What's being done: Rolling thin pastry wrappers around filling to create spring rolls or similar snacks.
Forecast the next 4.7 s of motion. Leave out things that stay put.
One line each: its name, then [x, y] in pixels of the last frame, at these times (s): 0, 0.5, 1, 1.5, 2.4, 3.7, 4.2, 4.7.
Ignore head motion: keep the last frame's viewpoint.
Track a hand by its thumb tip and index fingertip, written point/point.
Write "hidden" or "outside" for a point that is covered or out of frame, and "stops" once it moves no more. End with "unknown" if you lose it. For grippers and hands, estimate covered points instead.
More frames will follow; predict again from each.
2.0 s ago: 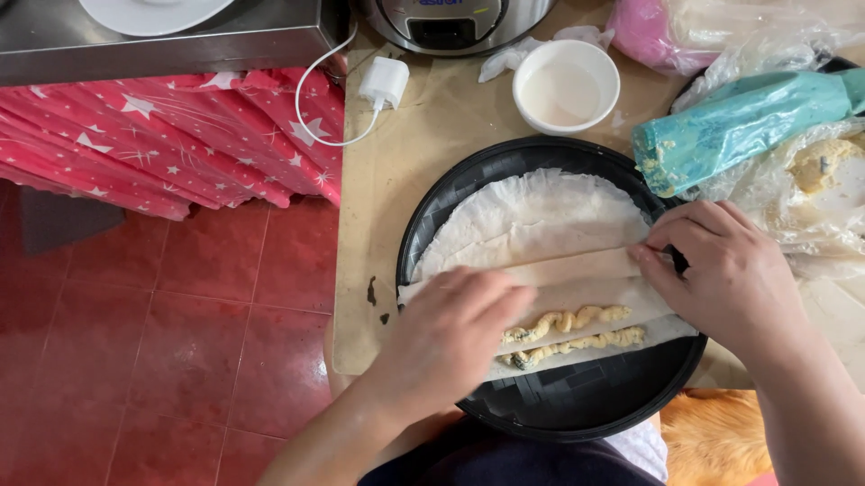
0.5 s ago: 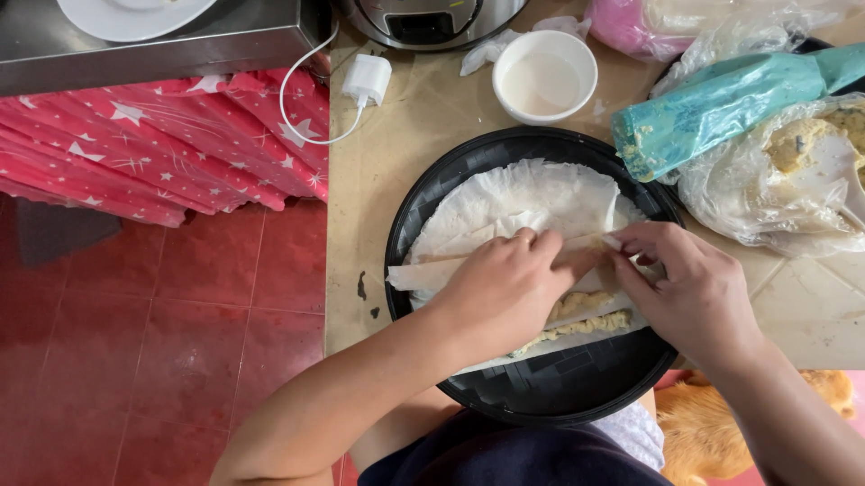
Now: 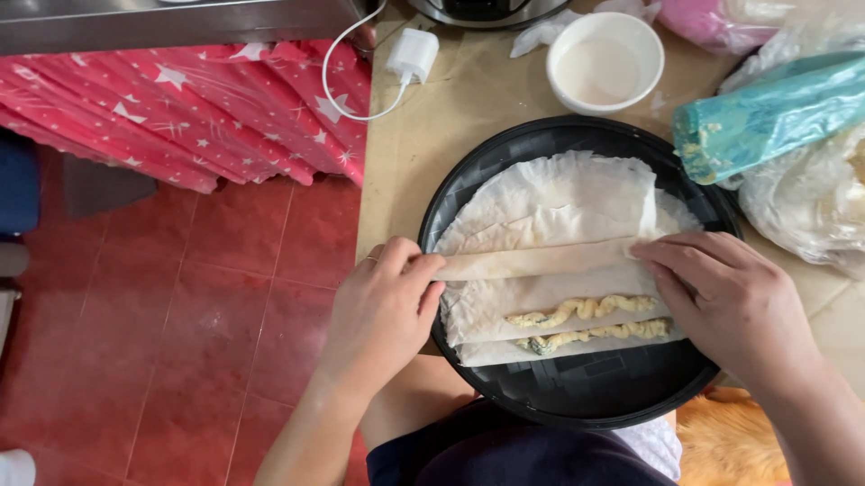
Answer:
filled spring roll wrapper: [537, 261] [535, 259] [553, 257] [552, 259] [561, 258] [551, 259] [546, 259] [553, 252]
left hand: [435, 283]/[437, 272] [473, 270]/[439, 275] [483, 257]/[471, 215] [473, 259]/[474, 249] [508, 277]/[522, 255] [492, 273]/[520, 257] [482, 264]/[516, 257] [490, 258]/[492, 261]
right hand: [652, 261]/[636, 249] [642, 269]/[630, 254] [638, 267]/[629, 241] [635, 268]/[625, 249] [629, 273]/[612, 246] [663, 247]/[583, 253] [668, 230]/[588, 247] [624, 237]/[618, 237]

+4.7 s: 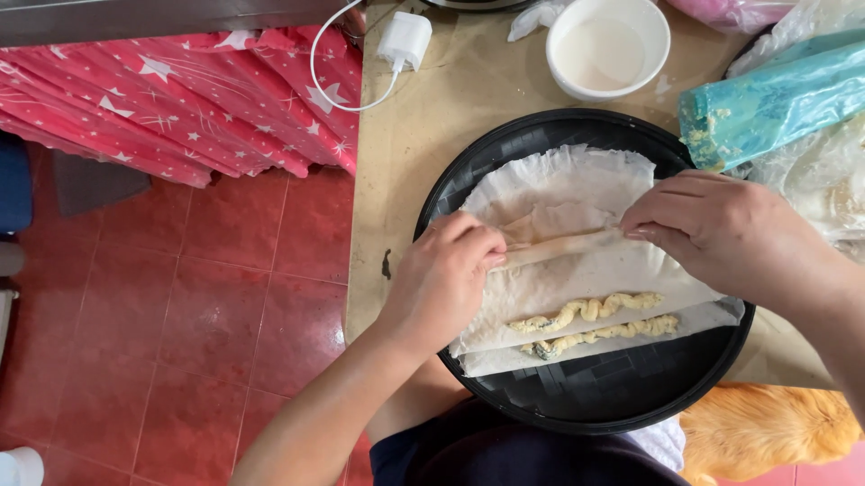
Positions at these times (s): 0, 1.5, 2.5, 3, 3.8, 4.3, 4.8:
filled spring roll wrapper: [560, 247] [565, 246] [560, 232] stops
left hand: [494, 255]/[496, 258] [512, 263]/[539, 241] [500, 240]/[512, 243] [507, 251]/[528, 232] [460, 255]/[493, 238] [476, 228]/[464, 188] [433, 223]/[449, 237]
right hand: [634, 231]/[627, 230] [661, 238]/[596, 233] [627, 213]/[604, 213] [653, 221]/[605, 218] [523, 321]/[534, 233] [518, 325]/[531, 236] [525, 316]/[534, 235]

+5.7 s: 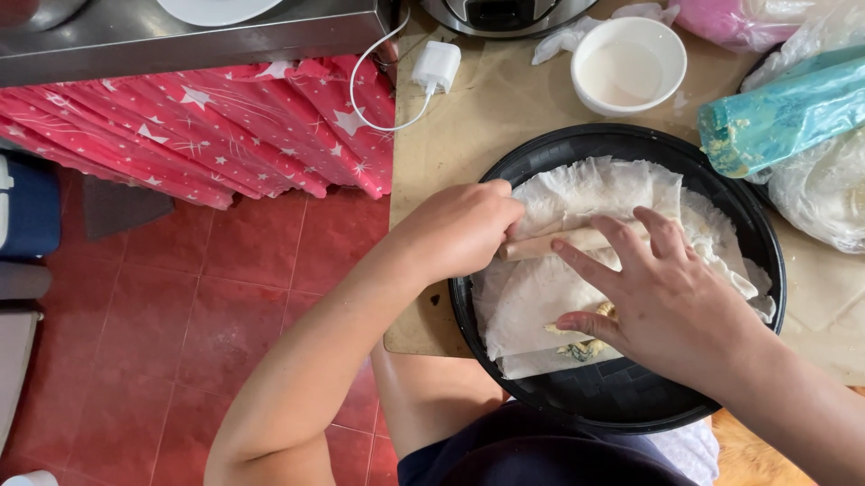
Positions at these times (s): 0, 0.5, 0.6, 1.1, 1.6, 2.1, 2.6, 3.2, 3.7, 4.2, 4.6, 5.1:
left hand: [483, 235]/[497, 246] [500, 224]/[502, 238] [506, 228]/[505, 229] [506, 229]/[506, 208] [521, 255]/[526, 231] [512, 242]/[514, 246] [527, 276]/[572, 231] [592, 293]/[635, 223] [561, 301]/[627, 223] [571, 309]/[632, 224] [596, 305]/[631, 222] [570, 296]/[633, 223]
right hand: [562, 325]/[561, 243] [562, 325]/[559, 243] [563, 325]/[559, 243] [564, 327]/[560, 245] [562, 327]/[559, 244] [564, 328]/[560, 243] [570, 331]/[577, 248] [683, 264]/[647, 203] [656, 86]/[623, 57] [612, 65]/[583, 68] [626, 54]/[607, 39] [640, 155]/[616, 152]

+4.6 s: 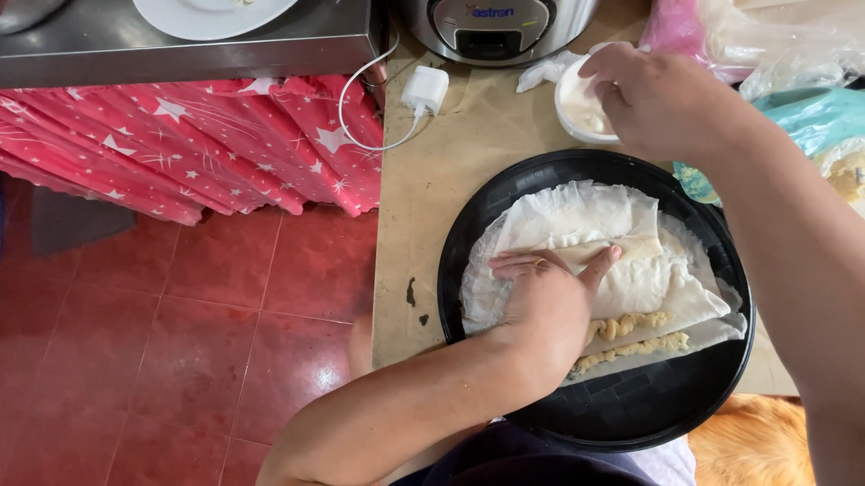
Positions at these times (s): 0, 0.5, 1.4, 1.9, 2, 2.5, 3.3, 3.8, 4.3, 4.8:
filled spring roll wrapper: [577, 252] [578, 253] [576, 253] [578, 257] [576, 256] [580, 252] [585, 252] [573, 241] [574, 233] [570, 225]
left hand: [583, 322]/[614, 242] [558, 313]/[617, 243] [572, 296]/[611, 245] [571, 302]/[609, 249] [569, 304]/[608, 250] [566, 300]/[617, 244] [518, 274]/[552, 243] [484, 249]/[509, 258] [512, 250]/[523, 256] [506, 233]/[514, 242]
right hand: [610, 86]/[591, 71] [624, 179]/[601, 175] [512, 182]/[498, 189] [506, 219]/[496, 229] [511, 191]/[504, 193] [640, 267]/[621, 247] [651, 249]/[619, 238] [645, 231]/[614, 227] [647, 220]/[607, 226] [622, 222]/[603, 217]

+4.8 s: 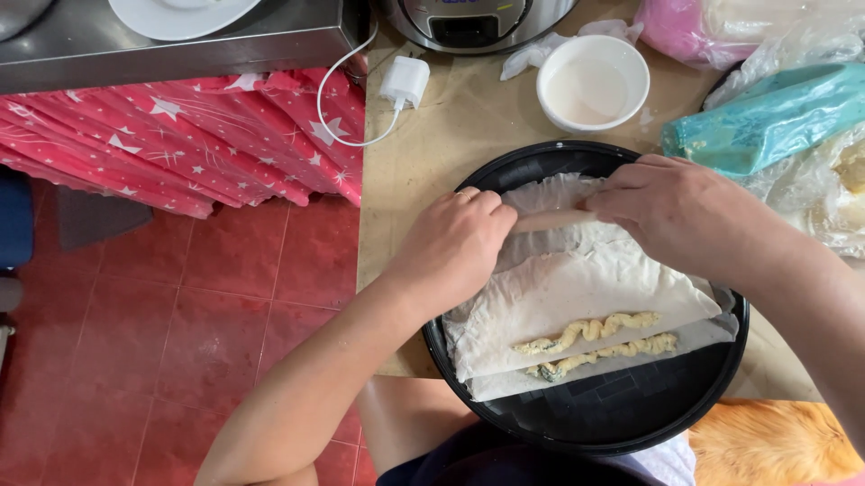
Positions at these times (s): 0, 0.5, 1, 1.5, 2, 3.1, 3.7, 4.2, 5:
filled spring roll wrapper: [554, 219] [552, 207] [549, 197] [549, 181] [570, 185] [748, 239] [741, 211] [742, 225] [812, 268]
left hand: [487, 228]/[496, 237] [489, 216]/[504, 217] [485, 210]/[494, 219] [503, 189]/[521, 189] [511, 211]/[563, 175] [617, 125]/[633, 84] [734, 282]/[847, 184] [639, 281]/[665, 197] [670, 344]/[724, 297]
right hand: [608, 215]/[589, 209] [605, 187]/[582, 191] [581, 193]/[576, 183] [571, 185]/[565, 169] [596, 202]/[574, 187] [723, 251]/[710, 239] [718, 223]/[713, 207] [718, 244]/[709, 219] [715, 274]/[722, 235]

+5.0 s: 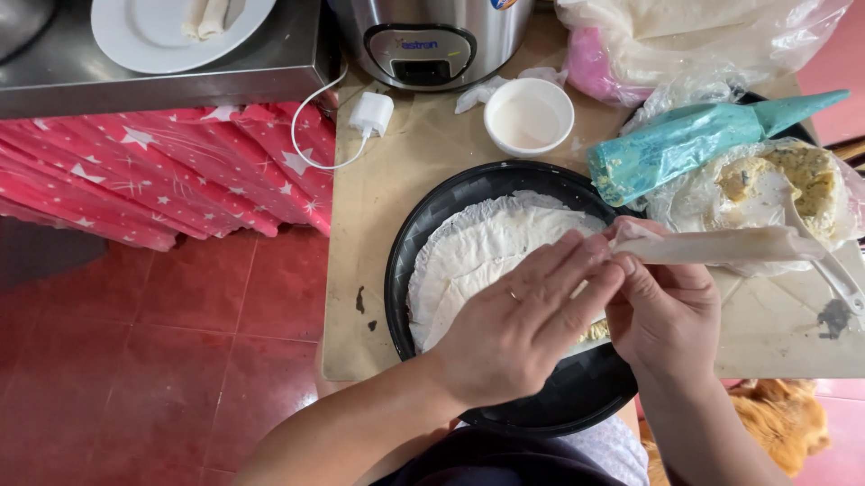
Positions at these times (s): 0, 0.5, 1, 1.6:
filled spring roll wrapper: [683, 248] [649, 253] [625, 255] [592, 258]
left hand: [584, 315]/[617, 270] [576, 280]/[576, 179] [594, 316]/[626, 238] [559, 304]/[598, 248]
right hand: [624, 264]/[626, 232] [605, 281]/[607, 229] [589, 287]/[605, 244] [599, 282]/[586, 249]

